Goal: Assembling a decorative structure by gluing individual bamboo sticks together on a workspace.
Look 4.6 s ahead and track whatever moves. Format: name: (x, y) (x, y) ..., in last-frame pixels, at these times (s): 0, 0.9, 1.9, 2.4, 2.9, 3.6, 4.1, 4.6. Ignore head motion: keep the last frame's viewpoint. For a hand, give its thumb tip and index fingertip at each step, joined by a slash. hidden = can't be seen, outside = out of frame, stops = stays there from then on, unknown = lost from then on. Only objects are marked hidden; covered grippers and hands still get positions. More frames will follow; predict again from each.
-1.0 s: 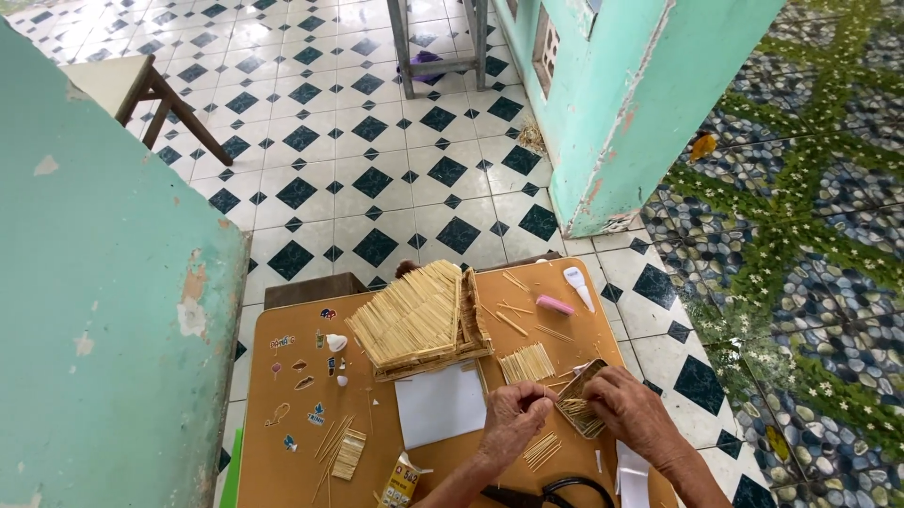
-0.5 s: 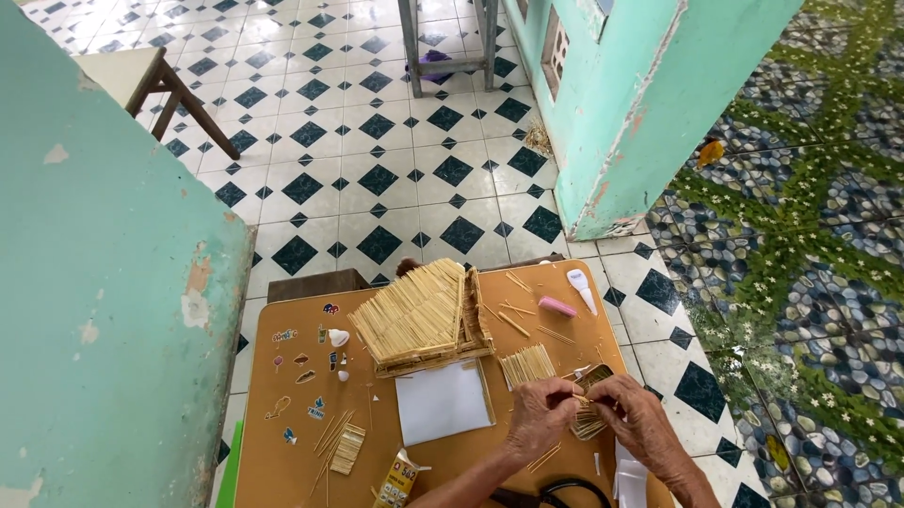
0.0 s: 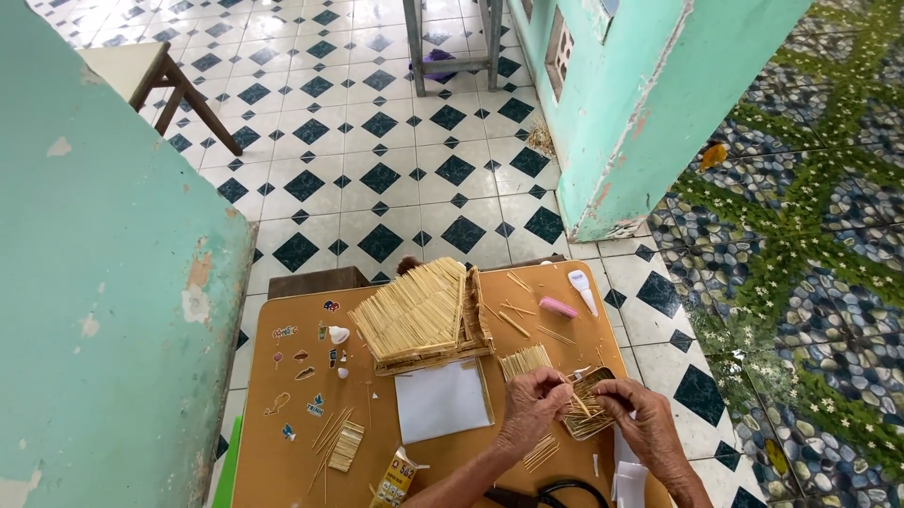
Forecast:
thin bamboo stick: (578, 399) (578, 397) (530, 413) (474, 400) (439, 413) (396, 414) hidden hidden
left hand: (570, 384)/(570, 388) (540, 408)/(545, 415) (530, 404)/(529, 403) (459, 400)/(457, 396) (436, 401)/(432, 401) (396, 403)/(398, 401) (397, 402)/(396, 402) (384, 408)/(387, 411)
right hand: (599, 401)/(596, 388) (586, 415)/(583, 426) (539, 423)/(537, 420) (495, 412)/(496, 406) (447, 417)/(449, 417) (521, 420)/(520, 413) unknown

